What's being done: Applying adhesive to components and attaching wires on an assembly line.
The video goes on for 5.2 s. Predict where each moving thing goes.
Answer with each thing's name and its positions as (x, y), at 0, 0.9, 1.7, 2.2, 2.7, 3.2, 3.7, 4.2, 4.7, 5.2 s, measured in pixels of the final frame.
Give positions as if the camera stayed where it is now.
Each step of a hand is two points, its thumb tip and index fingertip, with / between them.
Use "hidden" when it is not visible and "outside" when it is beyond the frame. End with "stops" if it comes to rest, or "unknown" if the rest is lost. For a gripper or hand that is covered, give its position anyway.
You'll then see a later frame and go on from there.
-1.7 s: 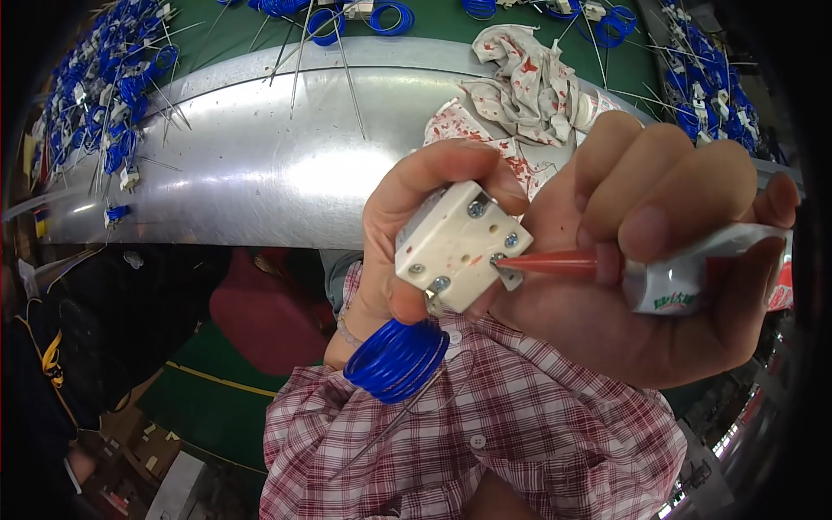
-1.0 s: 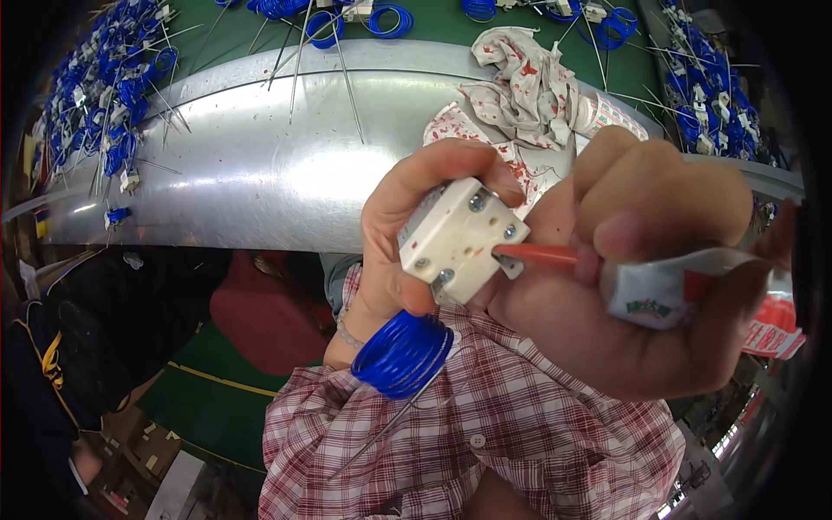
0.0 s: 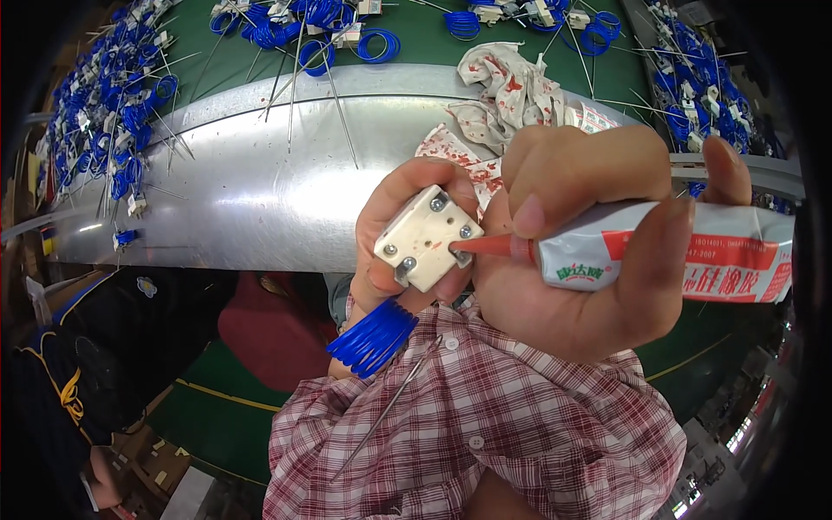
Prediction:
silver and red adhesive tube: (630, 250) (627, 203) (623, 198) (610, 184) (550, 56) (515, 36) (555, 44) (568, 61) (619, 107) (680, 169)
white thermostat with blue coil: (428, 238) (432, 249) (423, 239) (406, 227) (94, 239) (105, 221) stops
white thermostat with blue coil: hidden hidden hidden hidden hidden outside (226, 1) hidden (214, 142) (311, 242)
left hand: (355, 284)/(441, 156) (362, 276)/(465, 177) (356, 271)/(462, 167) (322, 248)/(421, 154) (92, 242)/(96, 244) (76, 194)/(70, 199) (226, 18)/(208, 32) unknown
right hand: (716, 234)/(723, 97) (677, 157)/(635, 21) (709, 197)/(676, 44) (701, 193)/(674, 53) (557, 27)/outside (526, 13)/outside (568, 31)/outside (582, 45)/(555, 7) (635, 85)/(615, 54) (696, 144)/(676, 150)

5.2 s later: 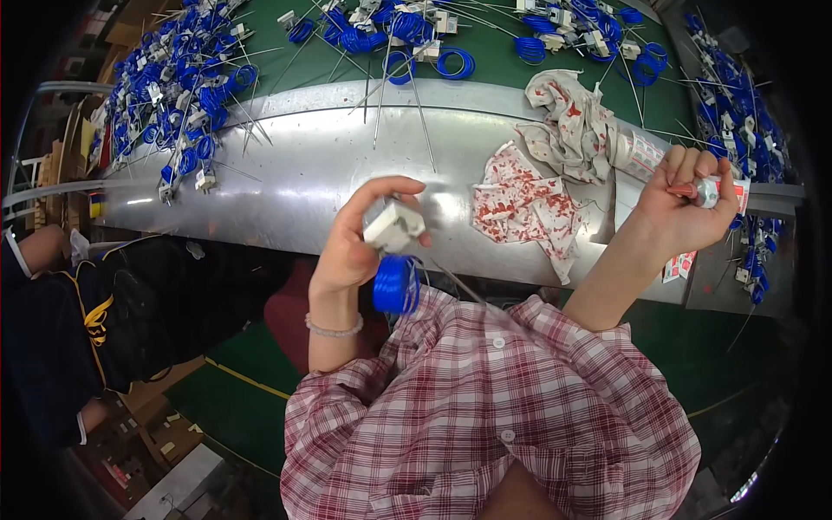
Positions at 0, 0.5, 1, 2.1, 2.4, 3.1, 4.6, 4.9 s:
silver and red adhesive tube: (712, 194) (660, 225) (652, 265) (619, 265) (614, 256) (645, 228) (679, 122) (680, 120)
white thermostat with blue coil: (394, 226) (471, 208) (500, 227) (503, 217) (500, 221) (502, 217) (139, 212) (179, 191)
left hand: (376, 245)/(418, 177) (373, 203)/(481, 161) (373, 223)/(504, 172) (380, 228)/(502, 161) (396, 246)/(502, 171) (381, 204)/(513, 167) (162, 200)/(159, 198) (175, 189)/(177, 187)
right hand: (726, 171)/(709, 176) (688, 204)/(677, 154) (706, 282)/(713, 202) (680, 265)/(683, 169) (663, 275)/(677, 174) (661, 216)/(671, 142) (683, 105)/(672, 109) (676, 101)/(669, 93)

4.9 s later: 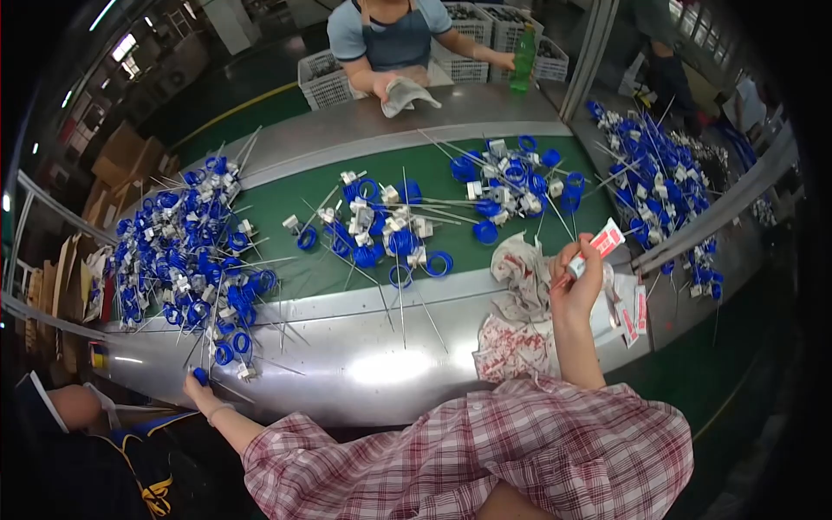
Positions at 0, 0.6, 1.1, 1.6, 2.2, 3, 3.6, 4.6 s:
silver and red adhesive tube: (593, 250) (569, 240) (620, 265) (592, 255) (585, 241) (631, 296) (617, 233) (584, 245)
white thermostat with blue coil: (293, 224) (293, 224) (293, 224) (286, 228) (200, 244) (533, 371) (282, 363) (198, 365)
left hand: (188, 372)/(188, 370) (168, 384)/(164, 387) (232, 234)/(228, 226) (287, 215)/(274, 221) (189, 265)/(203, 210) (566, 408)/(563, 334) (285, 367)/(285, 347) (144, 358)/(142, 369)
right hand: (587, 238)/(581, 233) (579, 228)/(562, 226) (636, 250)/(612, 246) (602, 241)/(582, 240) (592, 226)/(573, 223) (661, 277)/(639, 240) (613, 220)/(604, 242) (574, 230)/(567, 243)

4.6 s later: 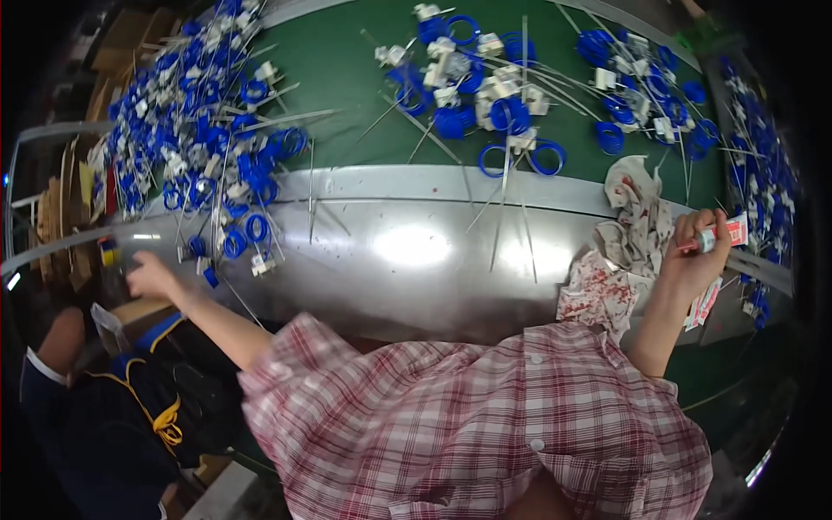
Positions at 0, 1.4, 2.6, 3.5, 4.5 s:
silver and red adhesive tube: (719, 235) (706, 232) (656, 220) (676, 237) (733, 264)
white thermostat with blue coil: hidden (270, 128) (282, 253) (289, 248) (620, 298)
left hand: (145, 259)/(145, 270) (284, 139)/(254, 127) (288, 231)/(256, 237) (306, 272)/(263, 220) (626, 331)/(608, 246)
right hand: (715, 211)/(704, 221) (698, 219)/(692, 213) (663, 195)/(656, 208) (682, 214)/(675, 222) (753, 249)/(742, 227)

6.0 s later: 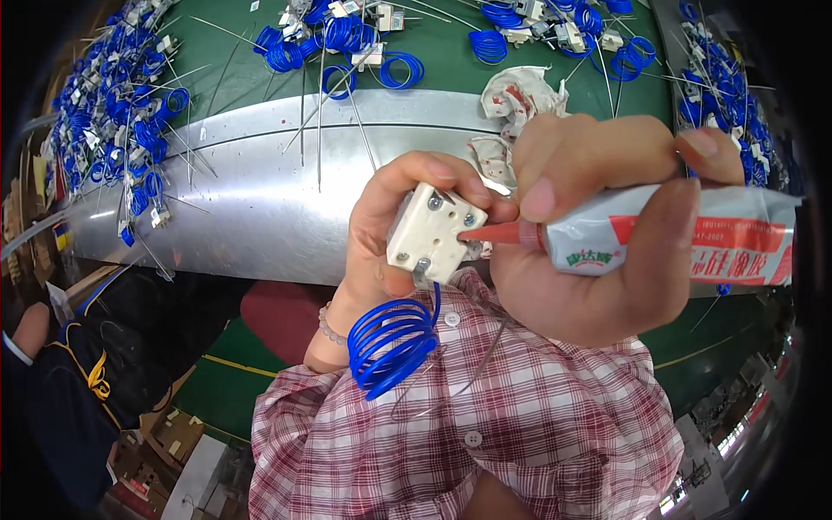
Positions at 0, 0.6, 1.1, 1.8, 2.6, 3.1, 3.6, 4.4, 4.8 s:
silver and red adhesive tube: (643, 234) (654, 242) (654, 182) (639, 140) (624, 148) (660, 180) (572, 228) (535, 267) (463, 211)
white thermostat with blue coil: hidden (430, 222) (428, 229) (427, 228) (417, 231) (212, 243) (104, 241) (121, 234) (121, 234)
white thermostat with blue coil: (160, 217) (160, 217) (160, 217) (160, 217) (160, 217) (160, 217) (160, 217) (160, 217) (289, 241)
right hand: (705, 236)/(718, 110) (660, 213)/(660, 132) (635, 147)/(656, 69) (599, 111)/(596, 29) (652, 114)/(597, 41) (692, 169)/(665, 124) (551, 207)/(561, 196) (520, 259)/(527, 241) (486, 236)/(493, 215)

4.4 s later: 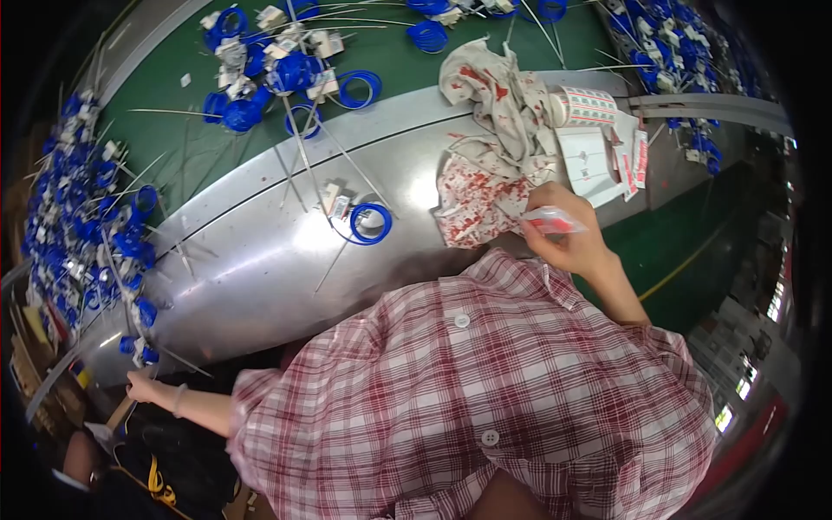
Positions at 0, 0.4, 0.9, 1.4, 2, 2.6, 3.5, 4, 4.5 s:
silver and red adhesive tube: (551, 221) (465, 198) (482, 189) stops
white thermostat with blue coil: (337, 204) (335, 209) (406, 283) (515, 307) (489, 305) (457, 284) (480, 324) (477, 316) (478, 316)
left hand: (131, 364)/(129, 370) (343, 216)/(310, 197) (414, 268)/(363, 251) (498, 305)/(476, 302) (484, 302)/(443, 296) (464, 277)/(413, 280) (471, 299)/(412, 328) (470, 291)/(414, 321) (492, 312)/(440, 313)
right hand: (534, 219)/(535, 201) (494, 212)/(493, 191) (460, 308)/(438, 244) (506, 230)/(476, 215) (491, 219)/(455, 251) (432, 228)/(425, 281) (491, 270)/(464, 284) (482, 304)/(442, 261) (471, 258)/(443, 278)

